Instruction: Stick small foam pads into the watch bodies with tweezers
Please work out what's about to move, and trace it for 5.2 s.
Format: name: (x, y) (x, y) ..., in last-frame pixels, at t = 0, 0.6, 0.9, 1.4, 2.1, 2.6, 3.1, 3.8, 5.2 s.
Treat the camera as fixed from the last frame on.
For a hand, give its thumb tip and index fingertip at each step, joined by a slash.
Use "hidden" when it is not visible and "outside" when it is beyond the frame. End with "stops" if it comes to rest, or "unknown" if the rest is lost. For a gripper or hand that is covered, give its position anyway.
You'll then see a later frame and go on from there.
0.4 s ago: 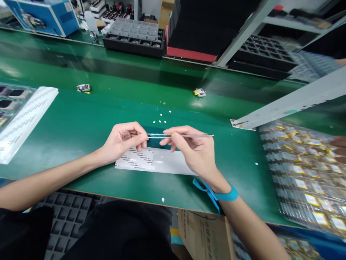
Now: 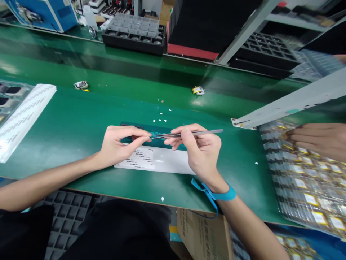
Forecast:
metal tweezers: (187, 134) (183, 137) (184, 139) (182, 138) (182, 140) (181, 139) (179, 138) (179, 137) (176, 141)
right hand: (180, 127)/(171, 134) (172, 133)/(163, 134) (175, 134)/(165, 136) (176, 132)/(165, 136) (172, 134)/(162, 135) (170, 135)/(161, 135) (169, 134)/(162, 135) (166, 136)/(161, 135) (162, 135)/(158, 139)

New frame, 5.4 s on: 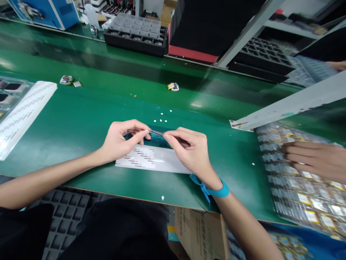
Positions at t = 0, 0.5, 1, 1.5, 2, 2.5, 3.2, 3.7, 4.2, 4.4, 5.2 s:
metal tweezers: (177, 140) (176, 141) (161, 140) (165, 141) (163, 155) (161, 170) (167, 159) (171, 154) (168, 157) (166, 160) (185, 149)
white watch body with yellow-edged battery: (174, 87) (174, 87) (174, 87) (173, 81) (178, 106) (151, 146) (146, 143) (143, 143) (146, 148) stops
left hand: (148, 132)/(150, 134) (137, 112)/(139, 117) (114, 83)/(112, 84) (171, 83)/(169, 78) (158, 102)/(156, 99) (155, 149)/(156, 147) (149, 142)/(149, 141) (151, 142)/(147, 142) (152, 146)/(153, 147) (153, 147)/(154, 147) (152, 148)/(156, 150)
right hand: (164, 134)/(160, 139) (164, 135)/(160, 140) (158, 140)/(155, 138) (164, 142)/(158, 142) (178, 139)/(167, 138) (159, 155)/(152, 156) (158, 149)/(151, 145) (159, 146)/(153, 145) (165, 147)/(153, 143) (166, 149)/(151, 140) (183, 134)/(172, 123)

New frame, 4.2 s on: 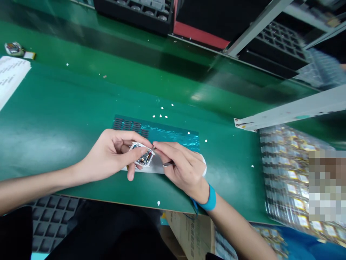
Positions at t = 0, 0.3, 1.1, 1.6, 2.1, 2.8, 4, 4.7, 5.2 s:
metal tweezers: (168, 164) (165, 166) (189, 155) (168, 161) (165, 167) (152, 175) (206, 152) (174, 139) (169, 142)
left hand: (149, 150)/(151, 151) (151, 151)/(151, 151) (150, 153)/(154, 154) (151, 153)/(152, 149) (150, 150)/(151, 147) (147, 151)/(145, 152) (146, 154)/(151, 154) (147, 158)/(151, 159) unknown
right hand: (165, 149)/(150, 146) (165, 151)/(149, 143) (186, 135)/(176, 122) (166, 143)/(151, 133) (163, 151)/(152, 142) (159, 159)/(146, 139) (240, 120)/(194, 147) (161, 134)/(164, 149) (157, 138)/(162, 153)

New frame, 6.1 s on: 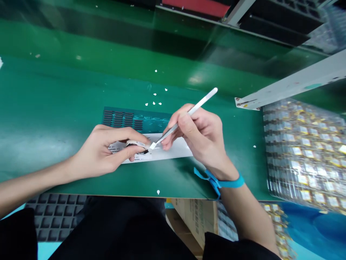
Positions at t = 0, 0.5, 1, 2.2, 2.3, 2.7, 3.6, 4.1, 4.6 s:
metal tweezers: (185, 116) (175, 123) (173, 123) (179, 132) (200, 136) (172, 119) (165, 128) (179, 131) (171, 138)
white watch body with yellow-edged battery: (137, 146) (144, 150) (145, 150) (143, 151) (143, 151) (135, 133) (129, 134) (125, 126) (121, 116)
left hand: (144, 148)/(149, 148) (147, 159)/(154, 146) (146, 158)/(156, 145) (143, 150)/(151, 148) (142, 150)/(150, 147) (136, 132)/(141, 133) (129, 129)/(134, 133) (132, 154)/(143, 158) (119, 119)/(125, 122)
right hand: (175, 112)/(168, 128) (159, 121)/(157, 137) (158, 120)/(157, 134) (166, 130)/(156, 141) (183, 133)/(165, 137) (161, 119)/(153, 125) (151, 125)/(144, 124) (171, 120)/(152, 115) (164, 130)/(150, 118)

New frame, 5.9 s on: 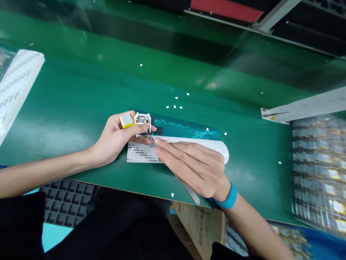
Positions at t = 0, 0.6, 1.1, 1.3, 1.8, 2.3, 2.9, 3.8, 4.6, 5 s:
metal tweezers: (174, 170) (173, 170) (176, 163) (180, 164) (179, 159) (188, 162) (184, 168) (176, 167) (175, 160) (179, 157)
white watch body with yellow-edged battery: (142, 122) (143, 124) (143, 123) (143, 121) (143, 122) (148, 125) (128, 83) (132, 52) stops
left hand: (153, 125)/(142, 128) (156, 129)/(142, 131) (153, 127)/(143, 132) (153, 126)/(145, 132) (152, 127)/(143, 133) (157, 132)/(143, 132) (126, 83)/(120, 72) (118, 60)/(115, 54) (113, 58)/(107, 52) (127, 51)/(115, 56)
right hand: (167, 159)/(155, 155) (164, 158)/(153, 151) (164, 155)/(152, 145) (167, 153)/(154, 143) (165, 149)/(155, 142) (169, 151)/(158, 145) (168, 158)/(159, 153) (168, 160)/(155, 156) (169, 152)/(159, 151) (171, 152)/(162, 145)

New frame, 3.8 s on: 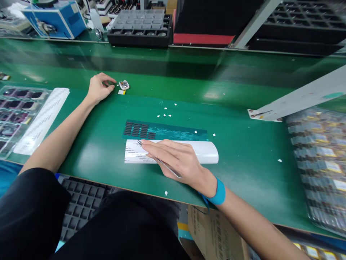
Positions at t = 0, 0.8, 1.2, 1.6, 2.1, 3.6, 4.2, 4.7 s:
metal tweezers: (159, 160) (160, 155) (161, 151) (176, 147) (177, 140) (175, 140) (176, 143) (177, 142)
left hand: (120, 87)/(118, 83) (117, 85)/(112, 83) (123, 82)/(116, 85) (147, 123)/(139, 120) (147, 130)/(144, 125) (147, 131)/(148, 128) (148, 132)/(150, 129) (148, 131)/(147, 128)
right hand: (154, 155)/(141, 150) (156, 150)/(146, 148) (155, 148)/(147, 142) (164, 142)/(155, 130) (163, 140)/(155, 128) (165, 137)/(155, 126) (166, 139)/(154, 128) (165, 138)/(154, 129)

